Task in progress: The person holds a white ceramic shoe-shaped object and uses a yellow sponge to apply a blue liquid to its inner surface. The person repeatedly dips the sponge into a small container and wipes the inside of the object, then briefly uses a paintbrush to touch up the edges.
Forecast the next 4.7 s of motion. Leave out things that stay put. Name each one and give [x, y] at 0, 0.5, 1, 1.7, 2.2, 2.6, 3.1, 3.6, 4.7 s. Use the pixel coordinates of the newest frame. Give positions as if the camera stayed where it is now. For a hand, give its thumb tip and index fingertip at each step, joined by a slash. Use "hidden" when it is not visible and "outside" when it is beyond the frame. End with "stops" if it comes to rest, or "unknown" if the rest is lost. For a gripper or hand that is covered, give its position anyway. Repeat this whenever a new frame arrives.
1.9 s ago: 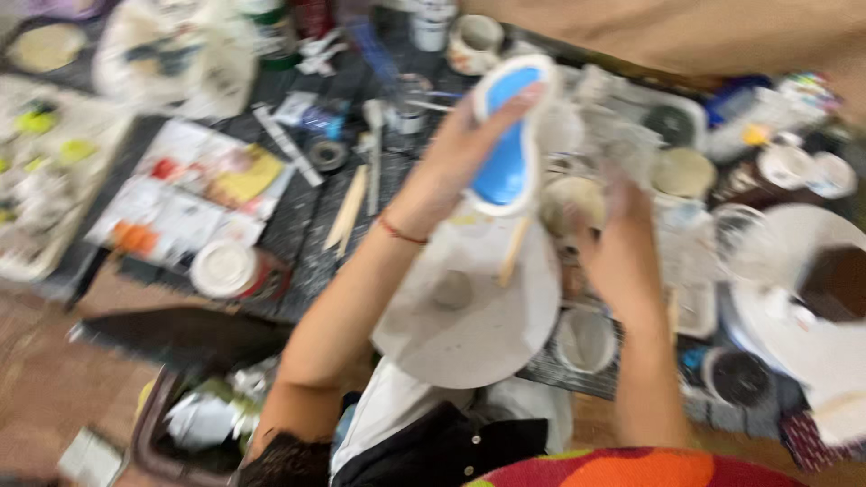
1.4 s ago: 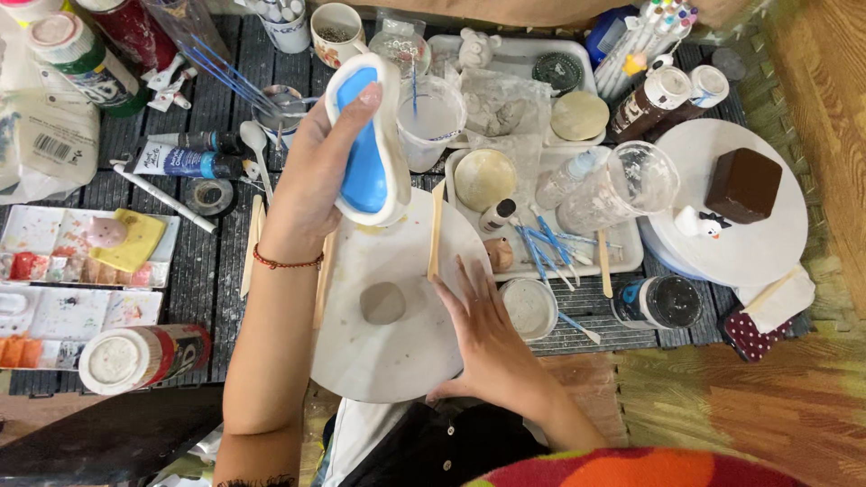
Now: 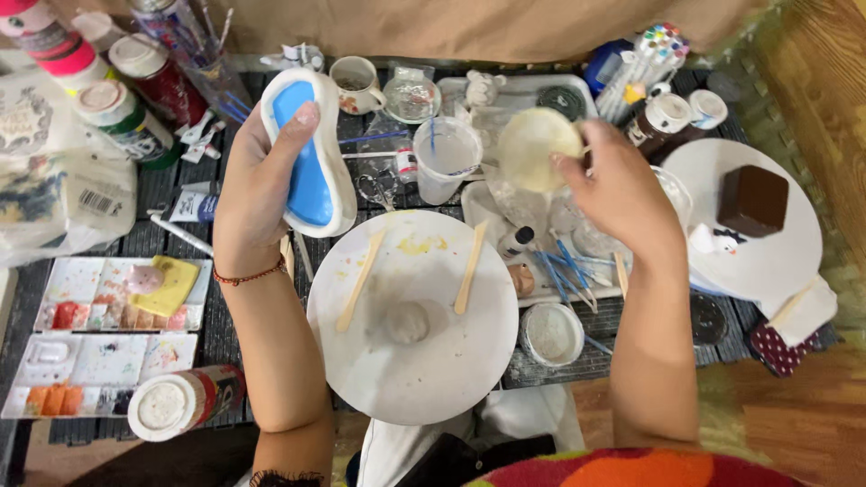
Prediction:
white ceramic dish with blue interior: [307, 153] [295, 153] [298, 150] [358, 189] [453, 267] [446, 267] [420, 250] [414, 250] [399, 217]
round yellow sponge: [537, 149] [458, 132] [454, 121] [531, 195] [573, 284] [514, 345] [473, 377] [461, 340] [438, 350]
left hand: [306, 109]/[318, 97] [296, 112]/[301, 92] [300, 109]/[305, 88] [362, 148]/[378, 125] [477, 239]/[485, 203] [471, 237]/[473, 188] [442, 215]/[447, 185] [439, 220]/[439, 193] [412, 183]/[422, 153]
right hand: [552, 161]/[572, 143] [481, 134]/[478, 109] [473, 124]/[472, 106] [533, 218]/[512, 165] [640, 302]/[601, 278] [526, 391]/[542, 338] [481, 391]/[495, 379] [488, 385]/[491, 336] [413, 372]/[435, 329]

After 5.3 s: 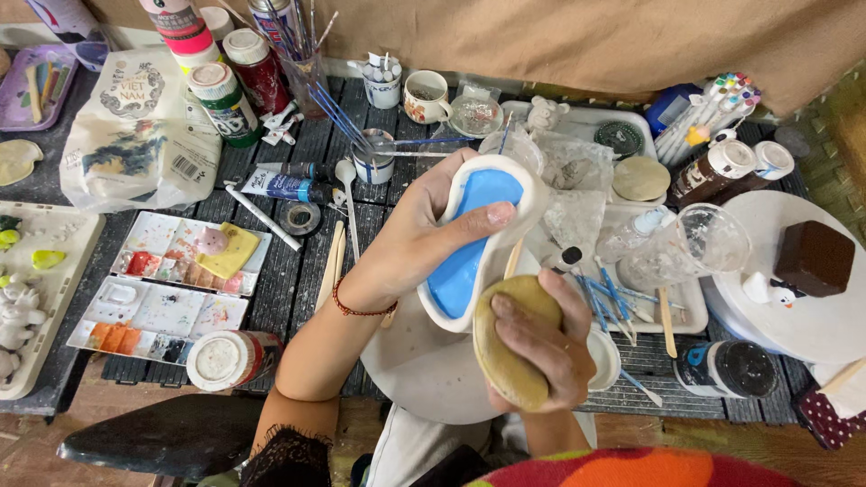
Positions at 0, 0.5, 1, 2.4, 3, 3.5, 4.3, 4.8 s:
white ceramic dish with blue interior: [479, 242] [490, 243] [497, 276] [505, 269] [512, 278] [508, 272] [504, 271] [505, 257]
round yellow sponge: [516, 341] [508, 364] [598, 296] [540, 370] [601, 312] [624, 319] [613, 318] [538, 329]
left hand: [504, 215]/[507, 184] [516, 210]/[522, 186] [533, 250]/[540, 212] [539, 239]/[534, 224] [503, 205]/[530, 216] [497, 195]/[526, 194] [495, 199]/[514, 193] [490, 186]/[514, 185]
right hand: [491, 365]/[506, 319] [488, 351]/[497, 347] [552, 324]/[583, 277] [516, 365]/[534, 355] [553, 301]/[585, 301] [602, 315]/[630, 300] [584, 336]/[606, 292] [517, 332]/[531, 310]

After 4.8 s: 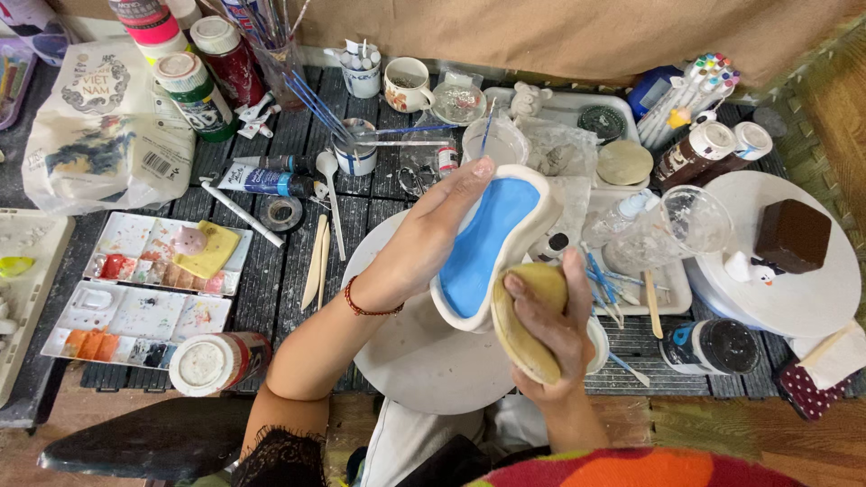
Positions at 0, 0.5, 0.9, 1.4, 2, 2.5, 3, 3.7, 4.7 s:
white ceramic dish with blue interior: [494, 248] [495, 245] [491, 244] [503, 259] [520, 286] [523, 291] [498, 261] [491, 237] [490, 242]
round yellow sponge: [529, 319] [521, 351] [573, 352] [541, 334] [544, 382] [548, 387] [537, 400] [550, 310] [547, 303]
left hand: [476, 175]/[501, 173] [475, 168]/[511, 178] [470, 168]/[501, 168] [488, 184]/[519, 189] [509, 208]/[544, 220] [517, 213]/[552, 232] [481, 181]/[517, 186] [470, 164]/[494, 159] [475, 170]/[496, 165]
right hand: [508, 323]/[522, 300] [489, 337]/[516, 343] [556, 371]/[557, 323] [553, 373]/[549, 312] [551, 395]/[548, 376] [559, 422]/[554, 377] [525, 395]/[524, 382] [558, 333]/[532, 296] [564, 320]/[535, 293]

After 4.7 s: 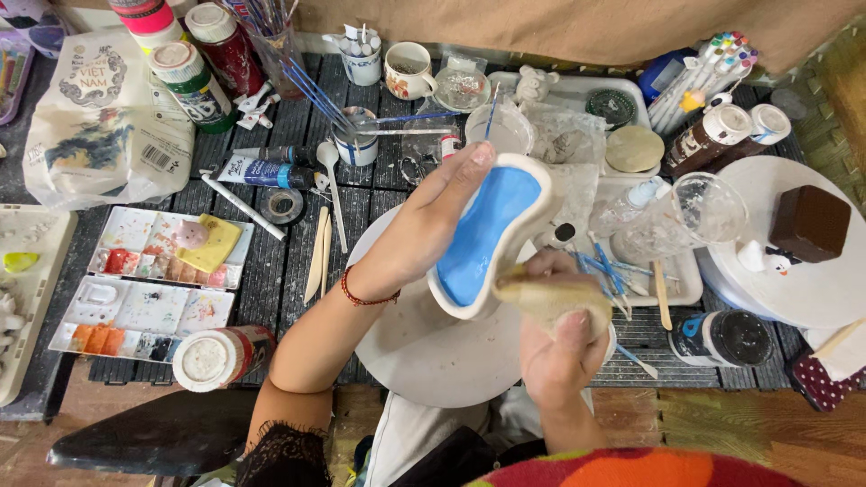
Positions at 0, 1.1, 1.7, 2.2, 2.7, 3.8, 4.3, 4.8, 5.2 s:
white ceramic dish with blue interior: [492, 235] [493, 235] [484, 250] [491, 269] [508, 278] [498, 247] [519, 259] [530, 273] [516, 253]
round yellow sponge: [552, 299] [527, 333] [547, 323] [650, 300] [606, 306] [535, 321] [551, 348] [568, 359] [592, 324]
left hand: [476, 161]/[499, 155] [472, 160]/[492, 149] [483, 170]/[519, 180] [498, 195]/[521, 218] [505, 208]/[530, 195] [483, 172]/[507, 165] [497, 184]/[535, 189] [515, 189]/[557, 206] [488, 166]/[568, 178]
right hand: [569, 316]/[539, 288] [543, 352]/[519, 320] [562, 345]/[543, 316] [671, 324]/[660, 275] [607, 339]/[616, 289] [545, 357]/[543, 311] [555, 379]/[561, 346] [563, 384]/[574, 349] [594, 347]/[591, 306]

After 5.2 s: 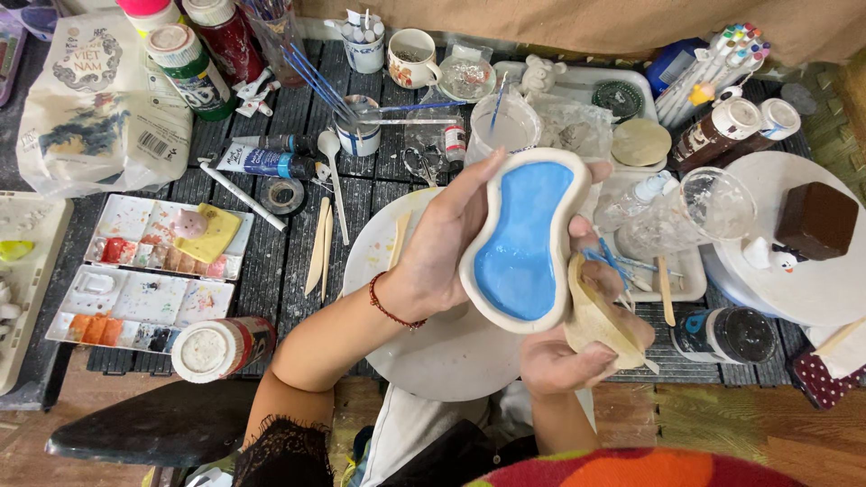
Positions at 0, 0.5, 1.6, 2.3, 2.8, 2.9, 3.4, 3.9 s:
white ceramic dish with blue interior: [524, 241] [503, 211] [489, 193] [470, 179] [464, 175] [465, 174] [464, 184] [453, 170]
round yellow sponge: [601, 315] [521, 353] [576, 287] [534, 321] [497, 289] [489, 293] [546, 253] [444, 288]
left hand: [497, 148]/[582, 162] [466, 140]/[541, 135] [449, 121]/[524, 116] [431, 117]/[499, 104] [419, 114]/[490, 90] [420, 116]/[491, 92] [424, 113]/[498, 98] [415, 119]/[476, 90]
right hand: [603, 340]/[599, 296] [515, 348]/[530, 320] [571, 329]/[589, 283] [524, 338]/[522, 276] [496, 315]/[489, 261] [485, 311]/[479, 269] [553, 285]/[539, 235] [444, 302]/[433, 273]

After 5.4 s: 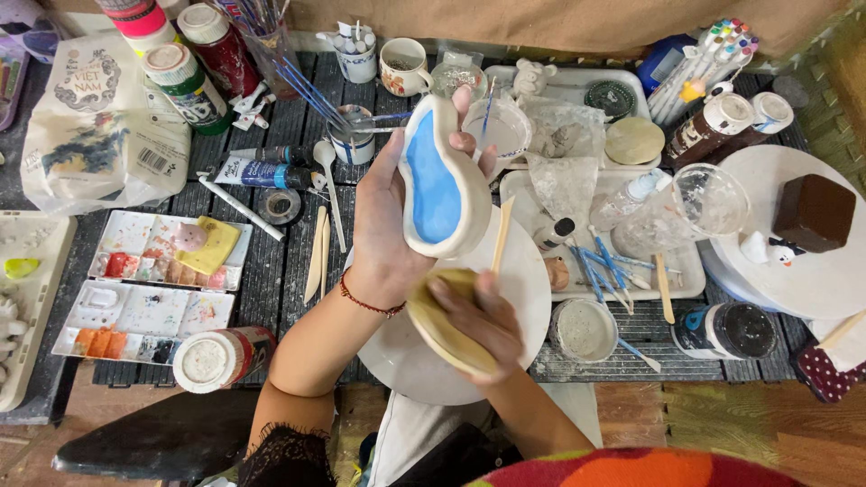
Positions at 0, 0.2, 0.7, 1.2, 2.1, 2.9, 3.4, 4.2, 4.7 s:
white ceramic dish with blue interior: [442, 177] [453, 187] [452, 178] [449, 180] [477, 185] [567, 241] [541, 218] [472, 341] [526, 340]
round yellow sponge: [453, 321] [531, 279] [474, 271] [462, 287] [551, 245] [680, 273] [649, 267] [486, 125] [482, 128]
left hand: [402, 131]/[457, 101] [418, 128]/[486, 107] [408, 135]/[473, 110] [411, 138]/[471, 112] [407, 141]/[473, 115] [519, 281]/[552, 156] [515, 265]/[521, 174] [490, 403]/[473, 305] [537, 394]/[518, 320]
right hand: [451, 338]/[446, 295] [531, 314]/[528, 253] [470, 293]/[468, 251] [450, 290]/[448, 284] [475, 264]/[592, 227] [595, 311]/[679, 242] [638, 276]/[667, 245] [487, 118]/[482, 97] [482, 121]/[480, 103]

